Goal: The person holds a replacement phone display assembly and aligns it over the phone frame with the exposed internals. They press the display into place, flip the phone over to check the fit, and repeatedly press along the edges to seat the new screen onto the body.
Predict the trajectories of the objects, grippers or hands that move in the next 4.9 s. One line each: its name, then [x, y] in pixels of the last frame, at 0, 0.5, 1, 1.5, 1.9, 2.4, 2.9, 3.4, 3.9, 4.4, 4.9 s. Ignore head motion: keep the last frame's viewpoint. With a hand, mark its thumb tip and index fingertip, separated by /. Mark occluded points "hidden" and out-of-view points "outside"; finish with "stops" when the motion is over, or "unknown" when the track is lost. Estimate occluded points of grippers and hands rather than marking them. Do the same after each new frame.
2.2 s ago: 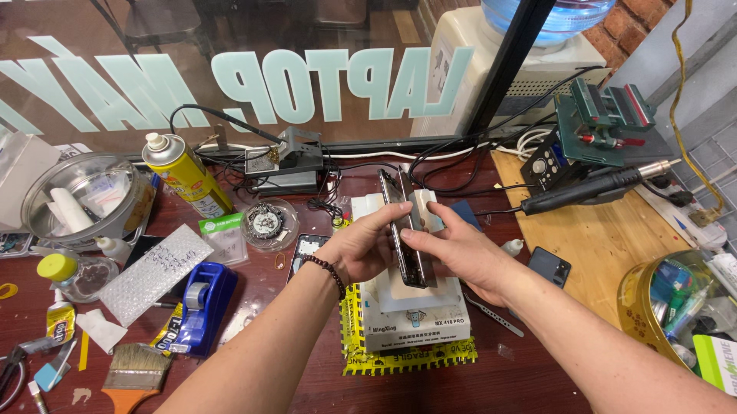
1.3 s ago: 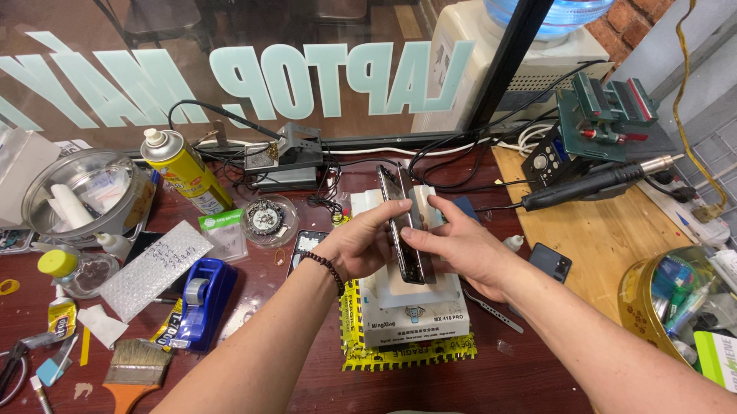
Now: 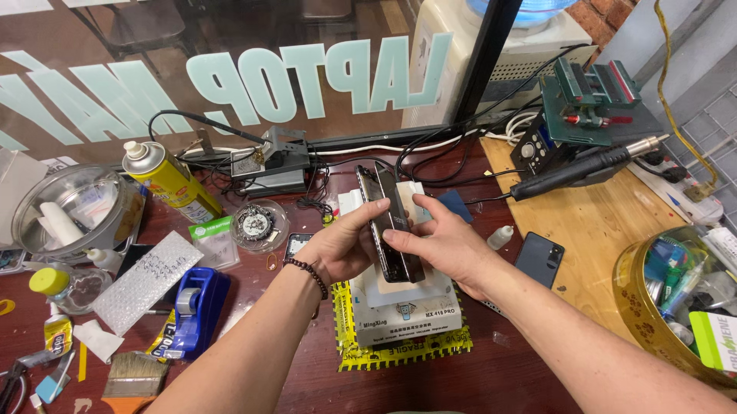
black phone display panel: [398, 219] [397, 221] [394, 219] [395, 219] [397, 219] [397, 219] [397, 219] [397, 218] [397, 219] [397, 217] [417, 200]
left hand: [384, 201]/[397, 204] [378, 202]/[395, 206] [380, 203]/[393, 206] [378, 202]/[394, 205] [378, 201]/[395, 204] [379, 200]/[397, 203] [380, 200]/[396, 203] [380, 201]/[398, 204] [379, 202]/[393, 205] [378, 201]/[394, 205] [369, 182]/[397, 197]
right hand: [389, 235]/[415, 198] [385, 236]/[410, 201] [386, 234]/[410, 202] [387, 233]/[408, 204] [388, 233]/[408, 202] [388, 232]/[410, 203] [389, 232]/[410, 202] [389, 232]/[411, 203] [387, 233]/[412, 203] [391, 230]/[411, 202] [428, 205]/[408, 185]

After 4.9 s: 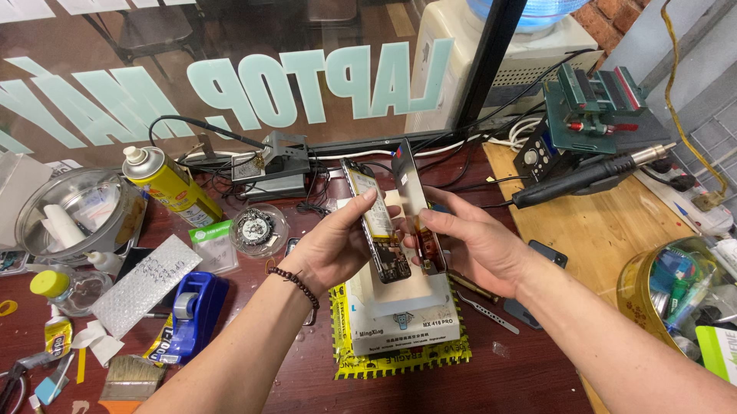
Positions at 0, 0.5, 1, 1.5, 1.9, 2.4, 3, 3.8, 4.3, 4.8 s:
black phone display panel: [416, 207] [403, 203] [403, 202] [400, 206] [399, 207] [382, 216] [393, 218] [392, 225] stops
phone body with exposed battery: [377, 222] [374, 223] [371, 224] [370, 223] [371, 224] [350, 233] [364, 235] [365, 242] stops
left hand: [368, 188]/[397, 203] [343, 169]/[399, 177] [367, 187]/[399, 193] [383, 198]/[403, 197] [385, 196]/[405, 201] [350, 197]/[393, 195] [364, 201]/[397, 205] [367, 207]/[401, 213] stops
right hand: [426, 212]/[408, 191] [395, 236]/[422, 175] [396, 231]/[423, 176] [395, 232]/[419, 182] [398, 230]/[414, 184] [420, 219]/[421, 195] [410, 232]/[418, 198] [433, 236]/[423, 220] [427, 245]/[415, 227] [424, 243]/[412, 224]

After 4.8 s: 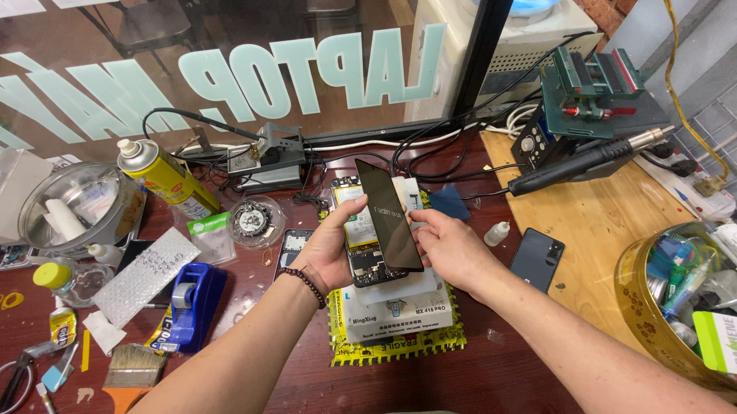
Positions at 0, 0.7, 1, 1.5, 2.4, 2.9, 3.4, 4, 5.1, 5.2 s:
black phone display panel: [388, 215] [399, 212] [406, 210] [389, 209] [387, 214] stops
phone body with exposed battery: [362, 232] [372, 228] [379, 225] [364, 224] stops
left hand: [362, 197]/[392, 206] [373, 193]/[406, 205] [380, 190]/[409, 203] [362, 189]/[393, 199] [362, 196]/[394, 205] [370, 194]/[397, 204] stops
right hand: [420, 232]/[409, 214] [420, 232]/[414, 212] [429, 225]/[420, 209] [414, 220]/[402, 200] [413, 229]/[394, 213] [417, 226]/[399, 214] [419, 226]/[402, 210] [419, 225]/[403, 212] stops

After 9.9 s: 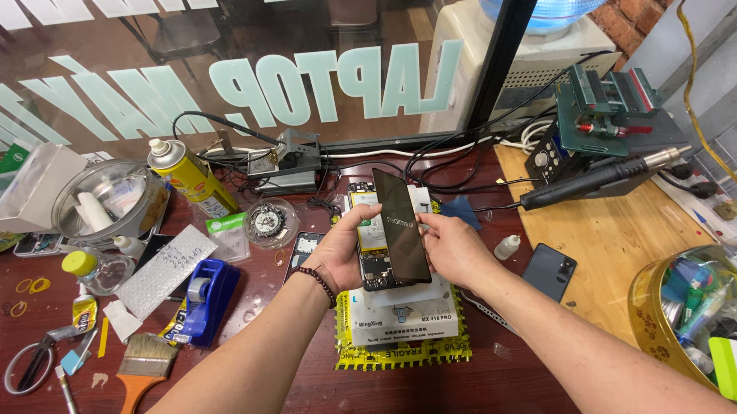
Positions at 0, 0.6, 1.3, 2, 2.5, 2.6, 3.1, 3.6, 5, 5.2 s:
black phone display panel: [401, 224] [402, 225] [402, 223] [401, 207] [402, 205] [404, 206] [404, 211] [405, 213] [419, 203] [418, 202]
phone body with exposed battery: [373, 235] [374, 235] [374, 234] [377, 224] [372, 226] [372, 226] [372, 225] [375, 225] [383, 219] [384, 219]
left hand: [377, 207]/[402, 216] [378, 206]/[404, 217] [378, 204]/[404, 215] [384, 197]/[411, 205] [350, 173]/[402, 186] [346, 172]/[406, 183] [331, 171]/[402, 184] [340, 172]/[400, 189] [413, 195]/[411, 209] [415, 191]/[413, 202]
right hand: [426, 237]/[410, 220] [425, 237]/[409, 222] [427, 235]/[409, 224] [402, 240]/[430, 188] [399, 254]/[434, 178] [400, 255]/[437, 178] [396, 256]/[438, 184] [401, 248]/[430, 195] [433, 227]/[417, 198] [429, 226]/[419, 197]

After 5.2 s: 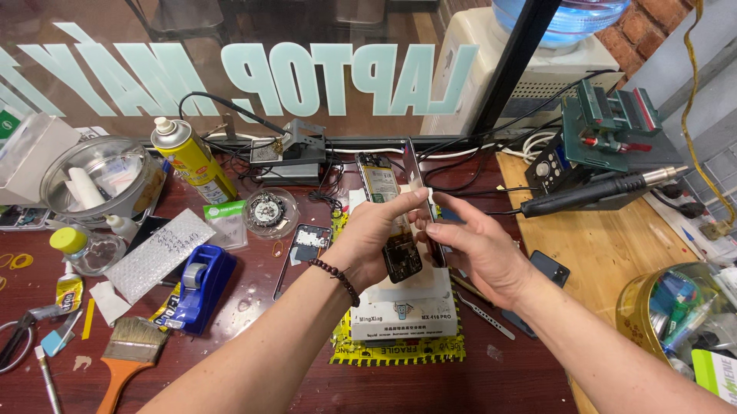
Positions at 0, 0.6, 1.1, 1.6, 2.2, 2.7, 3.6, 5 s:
black phone display panel: [424, 202] [411, 220] [406, 218] [403, 206] [403, 203] [404, 205] [401, 206] [393, 195]
phone body with exposed battery: [389, 216] [386, 231] [382, 234] [380, 230] [377, 225] [379, 225] [374, 223] [369, 217]
left hand: [422, 190]/[419, 202] [404, 204]/[417, 216] [390, 202]/[407, 213] [392, 203]/[416, 212] [387, 203]/[413, 200] [392, 203]/[413, 203] [387, 194]/[409, 191] [372, 180]/[399, 183]
right hand: [434, 226]/[423, 197] [444, 227]/[428, 222] [435, 224]/[424, 217] [404, 250]/[430, 191] [401, 252]/[437, 185] [402, 252]/[433, 190] [440, 229]/[431, 214] [402, 275]/[423, 215]

